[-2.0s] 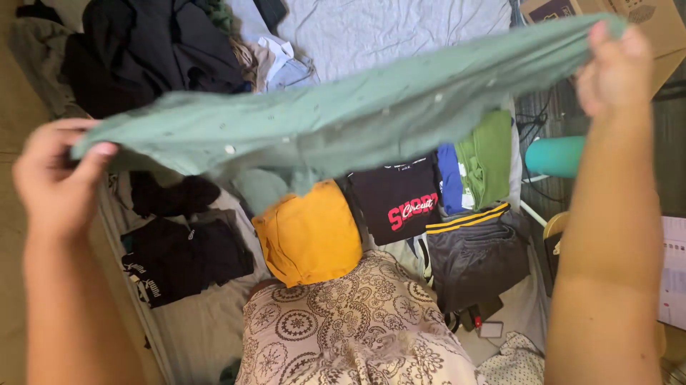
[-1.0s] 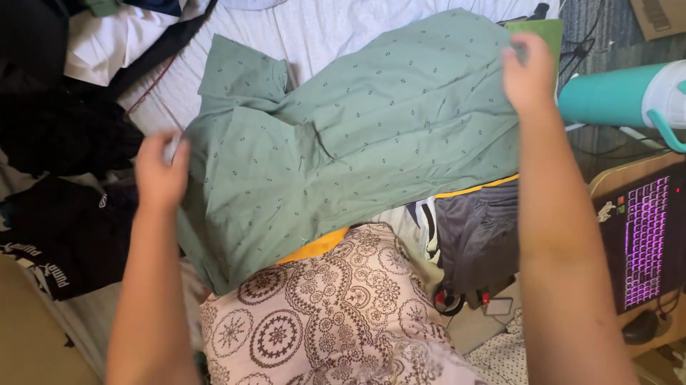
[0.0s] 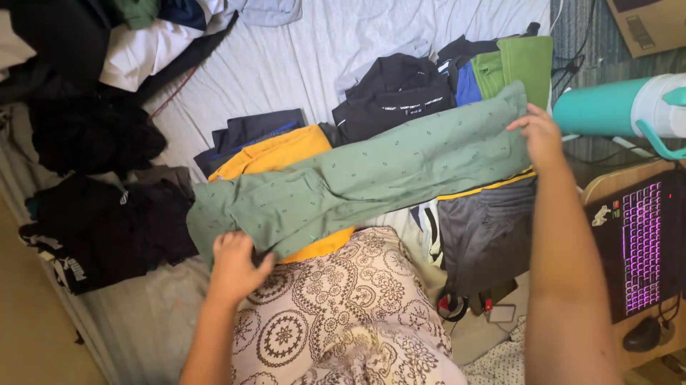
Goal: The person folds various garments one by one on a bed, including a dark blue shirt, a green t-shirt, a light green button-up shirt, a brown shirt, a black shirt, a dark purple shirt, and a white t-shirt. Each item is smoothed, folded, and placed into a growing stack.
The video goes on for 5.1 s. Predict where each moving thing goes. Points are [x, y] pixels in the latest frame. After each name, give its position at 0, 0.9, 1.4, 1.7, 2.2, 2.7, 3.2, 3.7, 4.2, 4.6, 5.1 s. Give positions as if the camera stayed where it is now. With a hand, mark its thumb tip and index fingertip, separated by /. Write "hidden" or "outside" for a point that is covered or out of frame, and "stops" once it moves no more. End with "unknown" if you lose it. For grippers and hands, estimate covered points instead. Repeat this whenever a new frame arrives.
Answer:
light green button-up shirt: [364, 176] [320, 199] [316, 204] [339, 201] [330, 211] [335, 214] [368, 285] [419, 150] [424, 141] [443, 117] [443, 117]
bunch of black, white and green clothes: [86, 43] [86, 43] [86, 43] [86, 43] [86, 43] [86, 43] [86, 43] [86, 43] [86, 43] [86, 43] outside
left hand: [272, 256]/[253, 245] [248, 216]/[203, 192] [233, 262]/[207, 249] [285, 276]/[280, 259] [301, 249]/[303, 221] [296, 230]/[255, 207] [312, 262]/[356, 256] [373, 148]/[370, 132] [222, 167]/[209, 154] [180, 195]/[127, 174] [182, 188]/[138, 174]
right hand: [519, 134]/[509, 128] [401, 200]/[414, 180] [420, 183]/[435, 162] [454, 183]/[449, 163] [313, 289]/[312, 260] [362, 200]/[374, 182] [393, 372]/[377, 350] [414, 232]/[415, 209] [405, 194]/[411, 160] [190, 78]/outside outside

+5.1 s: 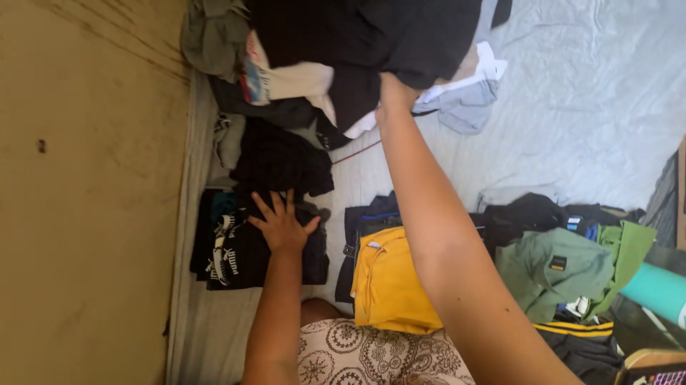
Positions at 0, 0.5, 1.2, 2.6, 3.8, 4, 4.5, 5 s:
dark brown-black shorts: [281, 160] [281, 160] [281, 160] [281, 160] [297, 190] [393, 250] [470, 367] [429, 335]
bunch of black, white and green clothes: [359, 53] [483, 117] [562, 380] stops
left hand: [319, 218]/[289, 188] [321, 221]/[292, 191] [324, 224]/[295, 193] [312, 224]/[290, 204] [289, 223]/[282, 190] [392, 308]/[389, 271] [423, 376]/[424, 350] outside/[391, 376]
right hand: [383, 55]/[411, 71] [541, 187]/[522, 167] unknown

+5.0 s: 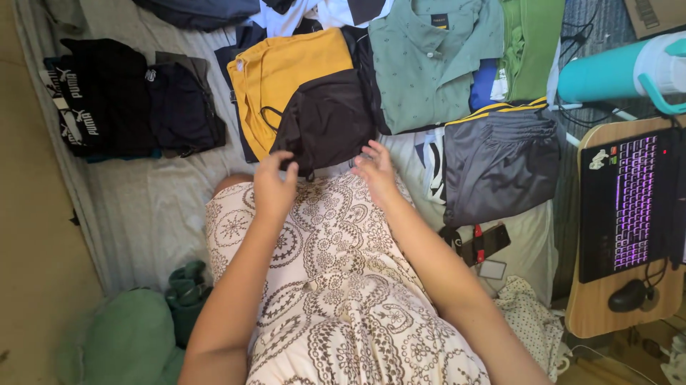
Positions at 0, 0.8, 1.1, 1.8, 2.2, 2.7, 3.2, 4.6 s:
dark brown-black shorts: [322, 123] [335, 151] [345, 177] [348, 131] [339, 100] [308, 109] [314, 105] [350, 128]
left hand: [297, 169]/[290, 157] [281, 205]/[284, 194] [264, 203]/[280, 193] [304, 105]/[287, 67] [267, 108]/[258, 62] [254, 60]/[224, 27] [300, 168]/[302, 162] [322, 154]/[308, 141]
right hand: [361, 159]/[370, 142] [376, 135]/[376, 138] [415, 176]/[411, 152] [393, 106]/[395, 73] [418, 91]/[410, 70] [379, 75]/[378, 56] [338, 162]/[336, 154] [394, 115]/[350, 103]

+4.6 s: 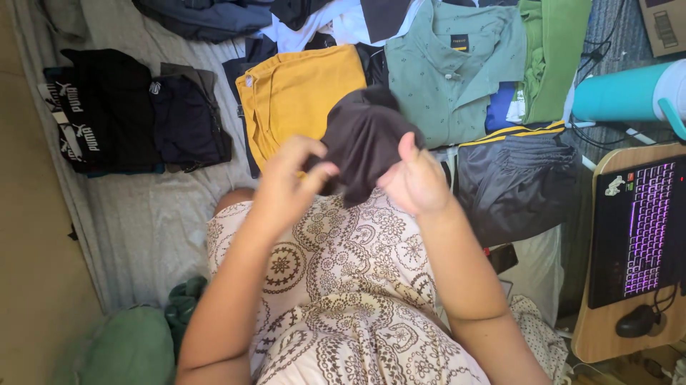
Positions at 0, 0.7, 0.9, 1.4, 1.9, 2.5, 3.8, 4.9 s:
dark brown-black shorts: [362, 141] [339, 133] [328, 127] [349, 132] [383, 174] [355, 130] [341, 142] [364, 117]
left hand: [333, 168]/[318, 154] [312, 137]/[299, 110] [239, 112]/[238, 92] [209, 129]/[202, 101] [346, 210]/[367, 180] [237, 148]/[233, 136] [286, 121]/[294, 115] [270, 137]/[270, 126]
right hand: [412, 132]/[365, 116] [398, 204]/[378, 149] [421, 185]/[416, 130] [452, 179]/[432, 114] [399, 184]/[393, 130] [475, 110]/[492, 119] [417, 144]/[418, 115] [464, 106]/[470, 87]

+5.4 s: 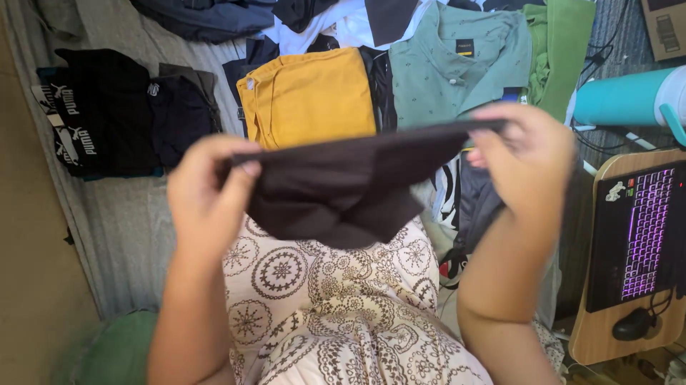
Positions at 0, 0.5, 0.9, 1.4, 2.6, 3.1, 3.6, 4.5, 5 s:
dark brown-black shorts: [348, 187] [327, 110] [313, 132] [325, 125] [329, 103] [326, 113] [325, 123] [289, 101] [150, 114]
left hand: [254, 162]/[252, 146] [254, 158]/[259, 146] [276, 172]/[283, 158] [321, 129]/[315, 110] [313, 141]/[305, 144] [305, 157]/[286, 146] [303, 175]/[308, 155] [314, 147]/[295, 106] [204, 159]/[178, 123]
right hand: [474, 128]/[479, 113] [406, 126]/[402, 110] [384, 144]/[381, 128] [367, 159]/[378, 140] [361, 144]/[365, 126] [366, 152]/[375, 129] [369, 172]/[363, 148] [314, 117]/[317, 105] [195, 122]/[180, 89]

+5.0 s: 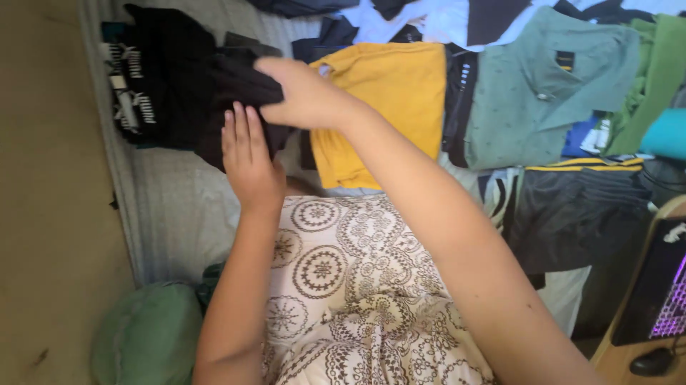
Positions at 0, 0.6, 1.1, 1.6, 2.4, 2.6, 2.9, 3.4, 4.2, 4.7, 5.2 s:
dark brown-black shorts: [244, 105] [234, 112] [249, 89] [299, 75] stops
black underwear with gray trim: [391, 6] [391, 6] [391, 6] [391, 6] [370, 98] [351, 112] [367, 115] [378, 108] [343, 158] [361, 118] [423, 159]
left hand: [267, 147]/[252, 107] [235, 153]/[220, 158] [254, 145]/[226, 138] [294, 112]/[277, 75] [358, 127]/[340, 125] [325, 123]/[314, 123] [293, 111]/[294, 88] [263, 79]/[298, 93] [263, 130]/[343, 144] [267, 86]/[271, 107] [408, 192]/[422, 142]
right hand: [267, 108]/[258, 70] [244, 101]/[266, 81] [260, 108]/[250, 74] [363, 45]/[370, 10] [387, 129]/[405, 101] [416, 104]/[413, 100] [477, 98]/[459, 101] [526, 117]/[516, 109] [442, 133]/[420, 109] [469, 106]/[469, 105] [453, 151]/[442, 142]

